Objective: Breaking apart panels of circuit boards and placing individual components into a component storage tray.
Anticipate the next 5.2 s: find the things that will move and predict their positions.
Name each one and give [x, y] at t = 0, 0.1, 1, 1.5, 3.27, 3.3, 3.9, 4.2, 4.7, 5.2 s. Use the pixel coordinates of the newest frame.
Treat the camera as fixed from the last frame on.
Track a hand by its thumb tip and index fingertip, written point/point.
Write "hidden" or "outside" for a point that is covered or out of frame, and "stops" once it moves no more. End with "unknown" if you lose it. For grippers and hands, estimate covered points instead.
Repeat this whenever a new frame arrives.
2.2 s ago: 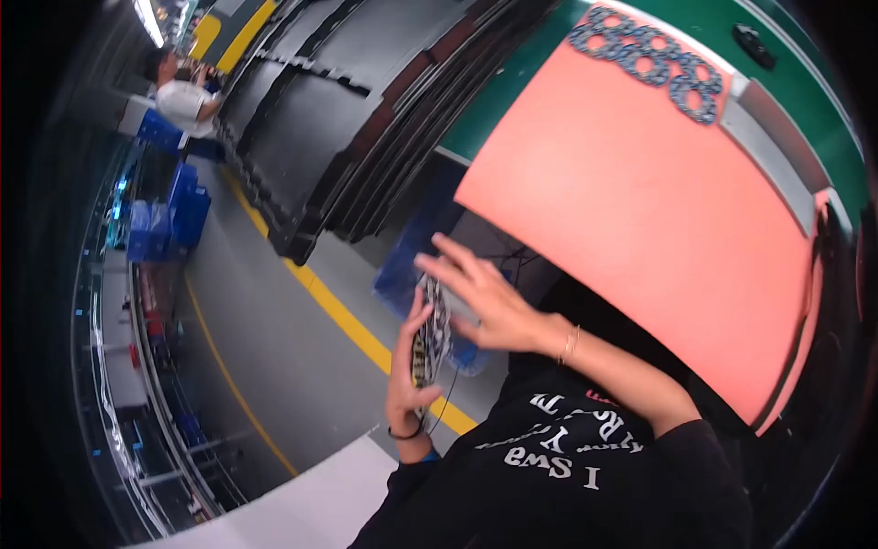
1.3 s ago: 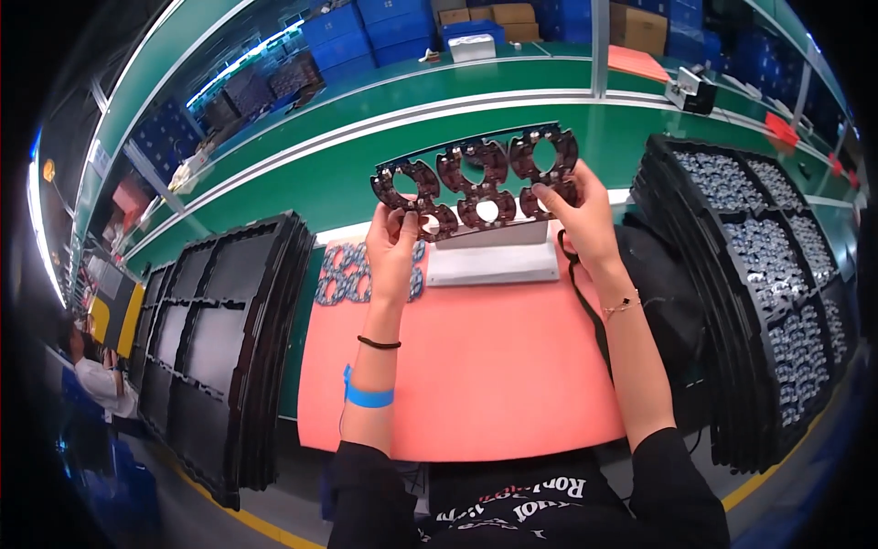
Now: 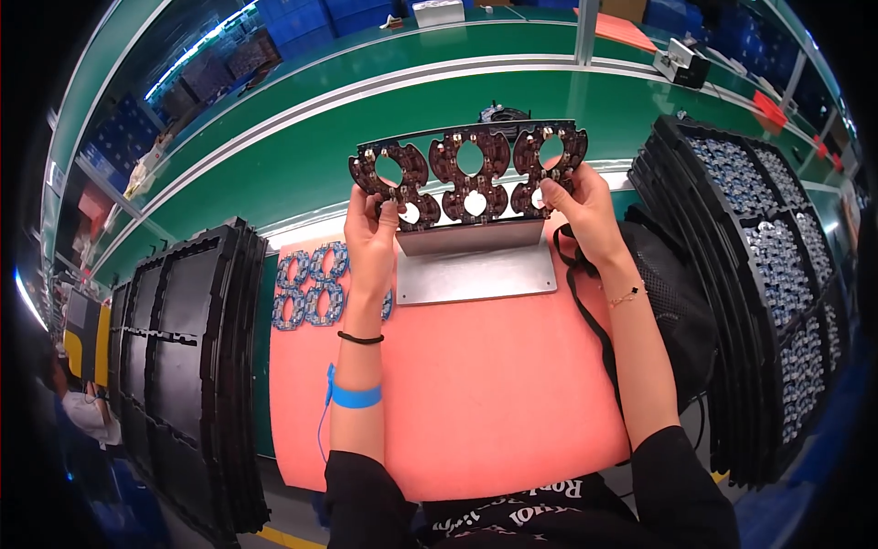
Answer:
circuit board panel with six rings: [469, 176] [469, 174] [418, 137] [413, 130] [461, 176] [460, 177] [444, 298] [500, 192] [466, 153] [468, 172]
thin blue edge strip: hidden hidden hidden [483, 295] [483, 312] stops
left hand: [393, 199]/[389, 183] [392, 198]/[388, 180] [344, 193]/[334, 175] [343, 190]/[333, 171] [396, 178]/[403, 185] [397, 177]/[403, 185] [444, 233]/[425, 183] [383, 262]/[322, 117] [398, 208]/[388, 193] [388, 214]/[380, 201]
right hand: [542, 181]/[542, 172] [542, 181]/[542, 170] [560, 216]/[559, 212] [556, 267]/[560, 263] [521, 163]/[517, 184] [521, 164]/[517, 185] [494, 275]/[457, 163] [553, 195]/[561, 154] [542, 161]/[556, 141] [533, 185]/[532, 159]

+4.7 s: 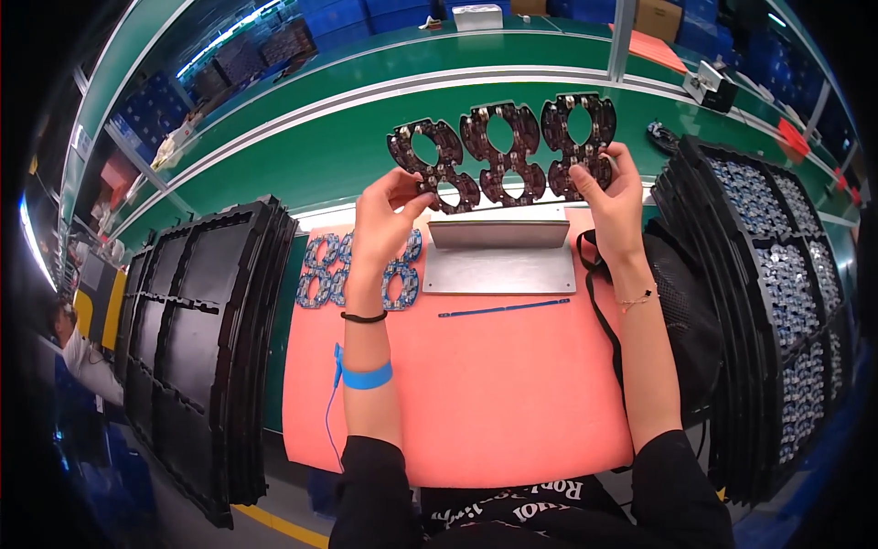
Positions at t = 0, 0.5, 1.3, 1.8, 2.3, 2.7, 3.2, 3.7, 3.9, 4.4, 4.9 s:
circuit board panel with six rings: [502, 155] [502, 173] [495, 172] [492, 172] hidden hidden hidden hidden hidden hidden hidden
blue figure-eight circuit board: hidden hidden hidden hidden [439, 174] [434, 170] [385, 148] [320, 273] [301, 357] [315, 364] hidden
blue figure-eight circuit board: hidden hidden hidden hidden [494, 159] [491, 164] [496, 157] [386, 351] [368, 375] stops
blue figure-eight circuit board: hidden hidden hidden [551, 178] [506, 157] [508, 137] [518, 139] [406, 354] [379, 378] [406, 372] [430, 372]
left hand: [433, 200]/[424, 186] [423, 206]/[416, 192] [415, 194]/[413, 189] [424, 175]/[431, 199] [424, 171]/[436, 194] [418, 175]/[434, 191] [366, 158]/[391, 169] [298, 275]/[322, 300] [283, 354]/[301, 375] [300, 360]/[296, 350] [365, 349]/[355, 323]
right hand: [572, 169]/[586, 151] [561, 191]/[562, 166] [564, 175]/[554, 181] [553, 172]/[555, 186] [496, 187]/[497, 170] [500, 152]/[496, 159] [514, 130]/[504, 140] [400, 364]/[398, 365] [374, 384]/[374, 391] [400, 384]/[410, 376] [515, 208]/[484, 195]

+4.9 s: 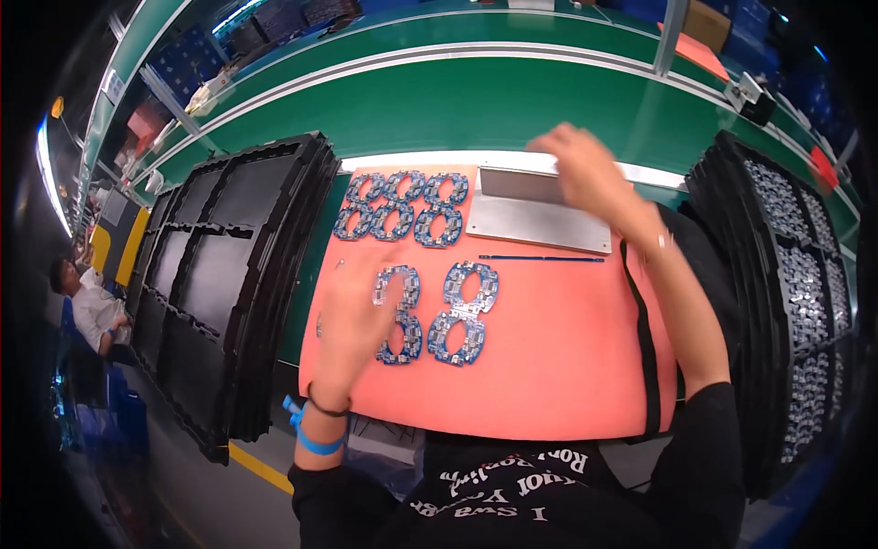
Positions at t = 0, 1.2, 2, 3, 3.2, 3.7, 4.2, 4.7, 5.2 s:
thin blue edge strip: [540, 258] [427, 269] [326, 453] hidden hidden hidden hidden hidden hidden
thin blue edge strip: hidden [430, 100] [314, 450] hidden hidden hidden hidden hidden hidden
blue figure-eight circuit board: [462, 313] [462, 313] [462, 313] [512, 290] [550, 281] [535, 316] [528, 305] [489, 274] [508, 306]
small curved blue circuit board: hidden hidden hidden hidden hidden [571, 269] [541, 230] [570, 221] [520, 248]
left hand: [403, 281]/[396, 255] [446, 261]/[446, 253] [341, 460]/[361, 459] [485, 264]/[488, 265] [528, 246]/[533, 288] [532, 244]/[544, 231] [532, 253]/[533, 267] [479, 230]/[494, 254] [524, 261]/[527, 257]
right hand: [564, 167]/[536, 151] [458, 129]/[462, 126] [337, 433]/[303, 410] [512, 245]/[508, 237] [565, 224]/[554, 219] [567, 221]/[559, 255] [559, 237]/[547, 241] [566, 216]/[556, 249] [535, 297]/[541, 283]

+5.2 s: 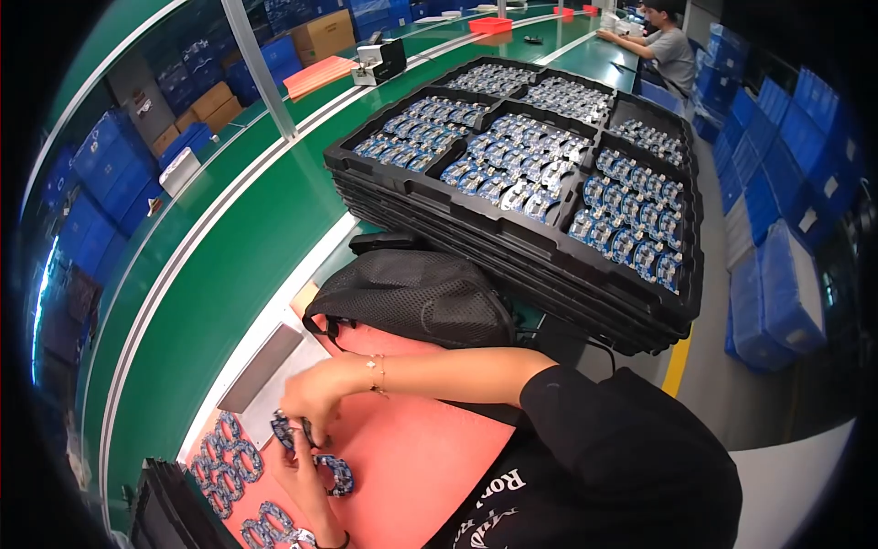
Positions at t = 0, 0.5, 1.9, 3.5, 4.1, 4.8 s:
blue figure-eight circuit board: [324, 467] [314, 456] [344, 439] stops
small curved blue circuit board: [285, 428] [473, 46] [623, 122] stops
left hand: [296, 433]/[298, 425] [284, 432]/[299, 435] [322, 411]/[338, 417] [333, 412]/[349, 416] stops
right hand: [329, 444]/[325, 428] [490, 42]/[480, 39] [617, 120]/[621, 119] [619, 125]/[616, 114] [635, 132]/[623, 118] [644, 124]/[619, 116]

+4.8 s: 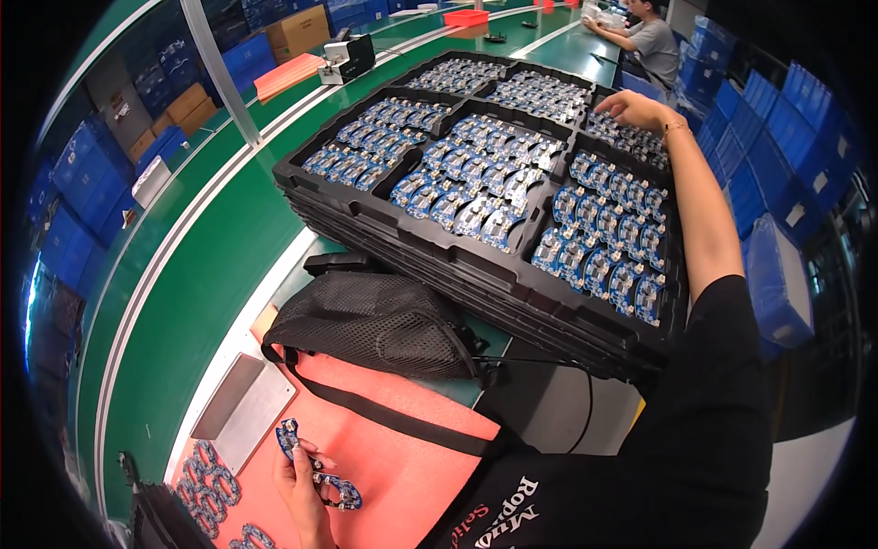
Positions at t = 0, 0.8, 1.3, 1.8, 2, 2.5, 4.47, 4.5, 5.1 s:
blue figure-eight circuit board: [316, 469] [323, 471] [342, 466] [386, 420] [355, 399] [303, 417] [265, 401] [265, 401] [258, 401]
blue ring-shaped circuit board: hidden hidden hidden hidden hidden hidden [283, 344] [283, 344] [261, 349]
left hand: [294, 446]/[309, 449] [300, 446]/[317, 449] [329, 443]/[341, 438] [383, 381]/[394, 376] [317, 364]/[341, 352] [231, 381]/[262, 366] [290, 371]/[242, 334] [289, 371]/[241, 333] [274, 369]/[256, 354]
right hand: [624, 121]/[596, 113] [612, 119]/[598, 100] [614, 83]/[601, 76] [351, 372]/[326, 354] [320, 335]/[314, 333] [290, 429]/[315, 419] [264, 333]/[261, 323] [265, 332]/[261, 322] [248, 341]/[234, 305]

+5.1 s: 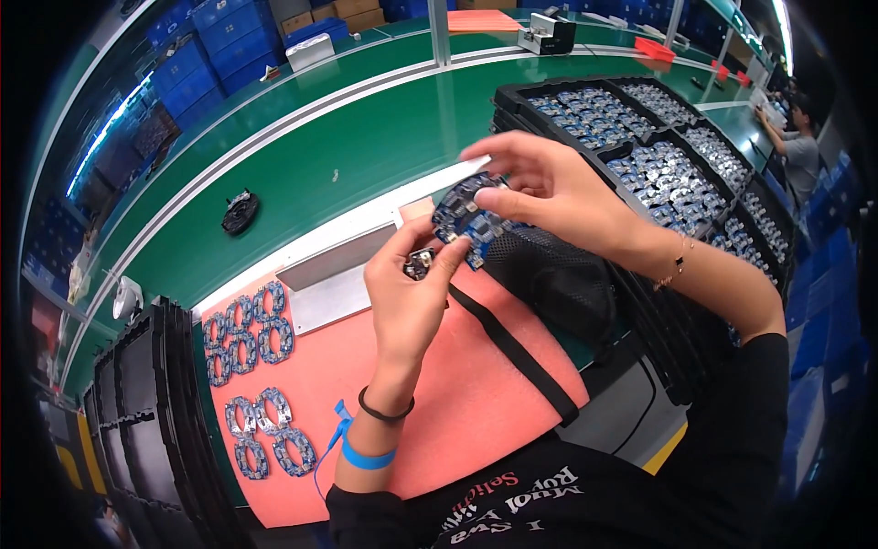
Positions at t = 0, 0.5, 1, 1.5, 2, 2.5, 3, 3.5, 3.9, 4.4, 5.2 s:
blue figure-eight circuit board: [418, 265] [410, 266] [441, 285] [371, 314] [341, 332] [348, 337] [348, 336] [381, 337] stops
blue ring-shaped circuit board: [469, 217] [452, 206] [635, 101] [769, 198] [758, 194] [752, 199] [756, 202] [755, 200] [756, 202] stops
left hand: [463, 243]/[445, 222] [452, 233]/[430, 216] [477, 261]/[475, 249] [388, 286]/[388, 279] [353, 298]/[352, 297] [359, 305]/[358, 304] [359, 304]/[355, 296] [382, 334]/[370, 286] [382, 340]/[376, 291] [388, 335]/[379, 291] [385, 332]/[378, 293]
right hand: [483, 199]/[470, 165] [481, 183]/[472, 172] [654, 83]/[645, 81] [774, 186]/[776, 190] [762, 193]/[764, 186] [753, 194]/[755, 190] [758, 201]/[764, 205] [758, 196]/[760, 197] [757, 202]/[760, 199] [759, 204]/[763, 205] [763, 210]/[762, 212]

